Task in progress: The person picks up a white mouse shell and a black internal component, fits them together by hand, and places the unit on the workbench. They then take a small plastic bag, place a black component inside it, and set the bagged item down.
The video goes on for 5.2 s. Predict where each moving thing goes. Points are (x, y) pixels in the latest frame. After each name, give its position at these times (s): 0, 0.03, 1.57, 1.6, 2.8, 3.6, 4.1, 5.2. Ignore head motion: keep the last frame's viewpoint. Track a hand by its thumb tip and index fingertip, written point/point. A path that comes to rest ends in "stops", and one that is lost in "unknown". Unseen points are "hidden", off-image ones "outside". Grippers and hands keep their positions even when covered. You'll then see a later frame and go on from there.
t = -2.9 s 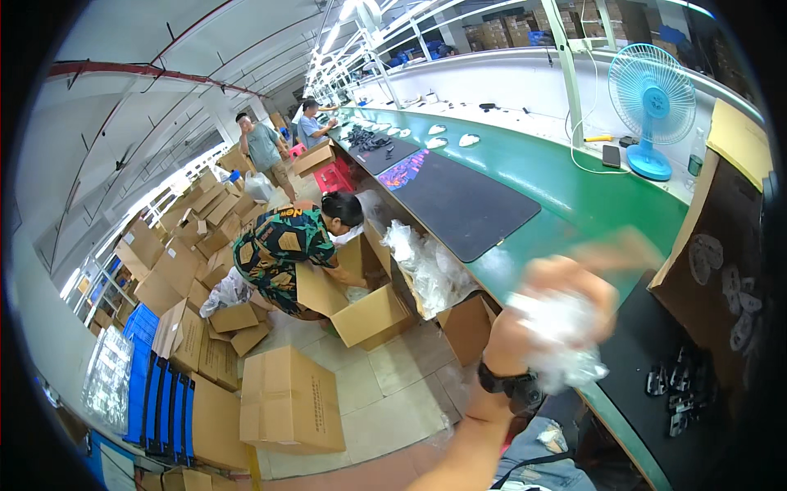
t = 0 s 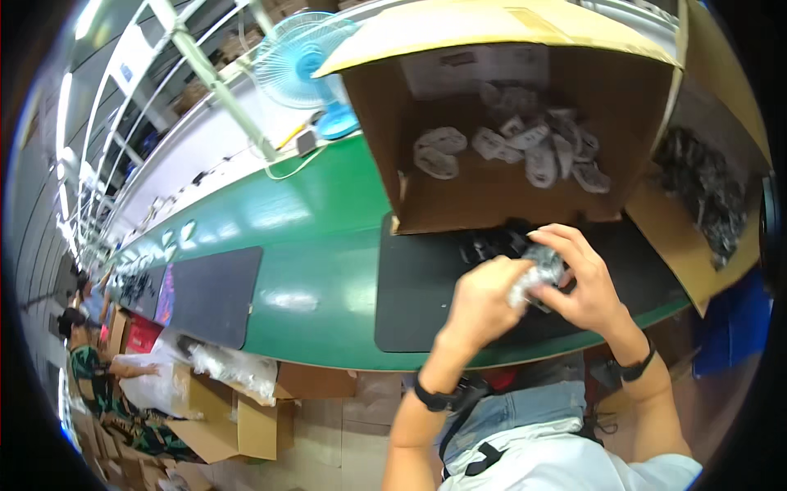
crumpled wad of clear plastic bags: (523, 288) (521, 282) (568, 289) (569, 288) (598, 279) (569, 287) (531, 278) (497, 245)
small clear plastic bag: (544, 264) (545, 266) (627, 216) (627, 215) (627, 297) hidden hidden hidden
black plastic mouse component: (548, 265) (552, 264) (656, 290) stops
small clear plastic bag: hidden hidden hidden hidden hidden hidden (675, 216) (531, 235)
black plastic mouse component: hidden hidden hidden hidden hidden hidden (674, 217) (533, 233)
left hand: (524, 290)/(528, 265) (526, 283)/(528, 259) (583, 294)/(580, 272) (586, 292)/(584, 269) (596, 278)/(605, 254) (569, 288)/(561, 271) (534, 249)/(544, 226) (519, 229)/(512, 224)
right hand: (538, 284)/(540, 237) (543, 275)/(544, 241) (664, 197)/(654, 196) (664, 195)/(653, 194) (627, 260)/(628, 245) (682, 215)/(691, 193) (674, 222)/(679, 206) (542, 242)/(528, 204)

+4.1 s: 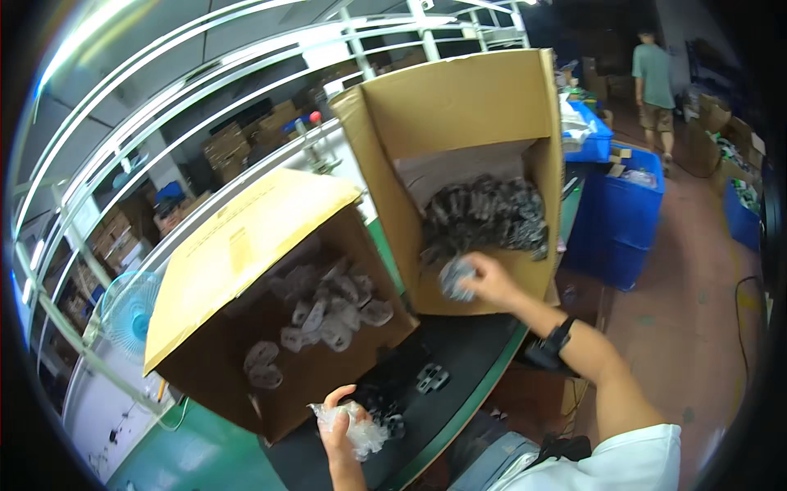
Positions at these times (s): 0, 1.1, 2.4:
crumpled wad of clear plastic bags: (357, 431) (330, 418) (321, 423)
small clear plastic bag: (457, 279) (345, 398) (339, 397)
black plastic mouse component: (457, 280) (345, 395) (333, 391)
left hand: (337, 416)/(344, 390) (335, 398)/(331, 397) (327, 406)/(319, 401)
right hand: (460, 284)/(457, 267) (351, 400)/(326, 380) (344, 400)/(331, 382)

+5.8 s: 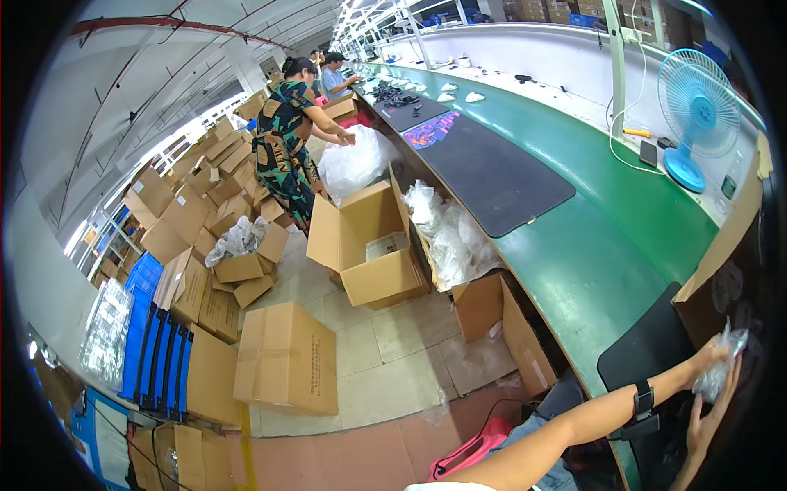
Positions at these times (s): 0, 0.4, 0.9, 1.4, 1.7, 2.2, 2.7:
crumpled wad of clear plastic bags: (714, 372) (715, 357) (716, 364) (719, 356) (738, 323) (730, 325) (730, 373)
left hand: (730, 349)/(735, 343) (720, 332)/(728, 331) (720, 336)/(727, 340) (723, 324)/(737, 332) (728, 312)/(742, 321) (730, 309)/(736, 319) (737, 362)/(730, 373)

